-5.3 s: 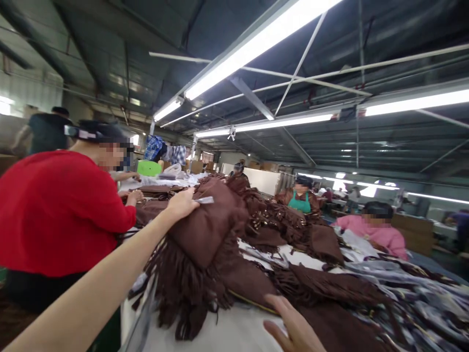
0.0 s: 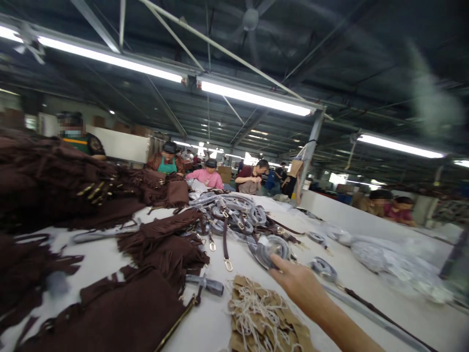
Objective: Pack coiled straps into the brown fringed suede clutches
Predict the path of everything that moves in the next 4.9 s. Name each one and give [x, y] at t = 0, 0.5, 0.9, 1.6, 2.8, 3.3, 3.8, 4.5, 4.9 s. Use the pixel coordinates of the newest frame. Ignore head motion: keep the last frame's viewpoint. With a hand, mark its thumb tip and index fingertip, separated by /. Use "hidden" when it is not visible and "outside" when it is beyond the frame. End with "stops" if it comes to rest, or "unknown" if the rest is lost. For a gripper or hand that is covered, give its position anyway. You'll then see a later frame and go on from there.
brown fringed suede clutch: [117, 318] [117, 318] [117, 318] [117, 318] [127, 333] [120, 344] [128, 331] [128, 332] [126, 326]
coiled plastic-wrapped strap: [271, 251] outside outside outside outside outside outside outside outside

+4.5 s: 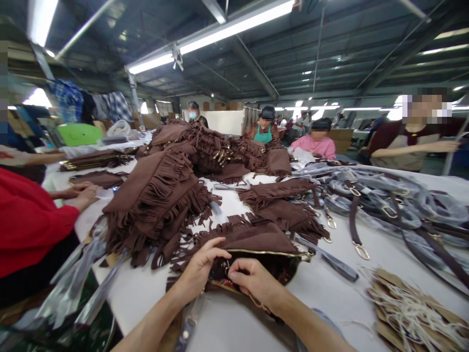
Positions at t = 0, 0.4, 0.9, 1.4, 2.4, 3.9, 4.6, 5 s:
coiled plastic-wrapped strap: [320, 328] [320, 327] [326, 329] [317, 332] [284, 327] [280, 332] [290, 321] [281, 322]
left hand: [217, 257]/[230, 258] [217, 271]/[227, 269] [217, 270]/[226, 269] [221, 268]/[227, 275] [246, 278]/[241, 286] [234, 271]/[236, 283] [231, 271]/[236, 282] [226, 290]/[238, 275]
right hand: [227, 274]/[232, 279] [229, 274]/[232, 276] [239, 280]/[238, 288] [242, 262]/[238, 270] [244, 263]/[240, 266] [237, 270]/[234, 277] [239, 270]/[237, 281] outside/[282, 324]

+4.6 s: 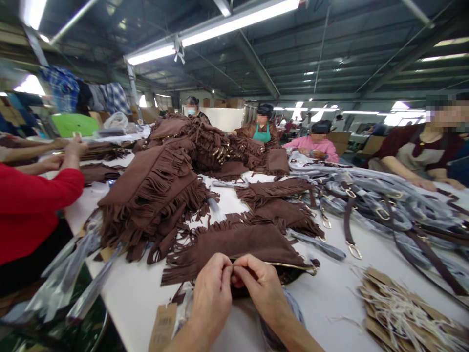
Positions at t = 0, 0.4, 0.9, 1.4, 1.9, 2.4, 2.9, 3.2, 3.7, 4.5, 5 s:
brown fringed suede clutch: [238, 246] [241, 252] [239, 248] [233, 252] [230, 253] [231, 248] [227, 249] [229, 252] [228, 252] [223, 212] [220, 190]
coiled plastic-wrapped strap: [284, 318] [274, 318] [260, 295] hidden hidden hidden hidden hidden hidden hidden hidden
left hand: [228, 268]/[232, 279] [222, 287]/[234, 271] [203, 280]/[226, 276] [188, 312]/[210, 292] [183, 306]/[204, 293] [176, 275]/[197, 265] [292, 294]/[303, 290] [302, 300]/[309, 301] [302, 285]/[301, 293] [165, 254]/[174, 241] [205, 176]/[208, 173]
right hand: [236, 267]/[233, 278] outside/[275, 320] [265, 312]/[260, 303] [262, 261]/[251, 254] [242, 317]/[238, 327] [303, 270]/[298, 268] [317, 310]/[301, 286] [326, 284]/[310, 286] [295, 302]/[300, 297] unknown

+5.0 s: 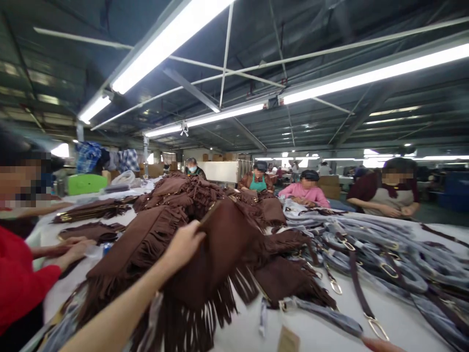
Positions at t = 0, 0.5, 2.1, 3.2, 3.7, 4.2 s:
brown fringed suede clutch: [216, 249] [165, 225] stops
brown fringed suede clutch: [282, 242] [282, 242] [238, 319] [240, 289] [252, 335] [252, 338]
left hand: [201, 238]/[203, 234] [208, 285]/[217, 279] outside/[215, 318] [203, 279]/[235, 263] [186, 344]/[202, 325] outside/[201, 349]

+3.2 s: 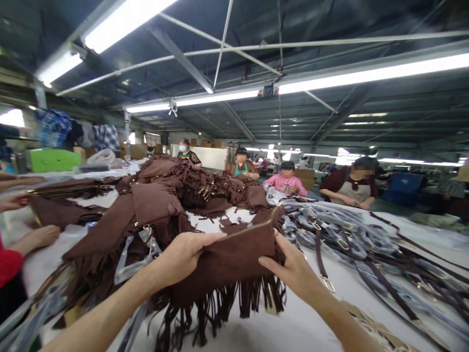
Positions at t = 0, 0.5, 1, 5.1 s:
brown fringed suede clutch: [231, 259] [233, 295] [235, 297] [229, 283]
left hand: [199, 251]/[228, 237] [180, 305]/[194, 290] [177, 317]/[192, 308] [227, 286]/[230, 290]

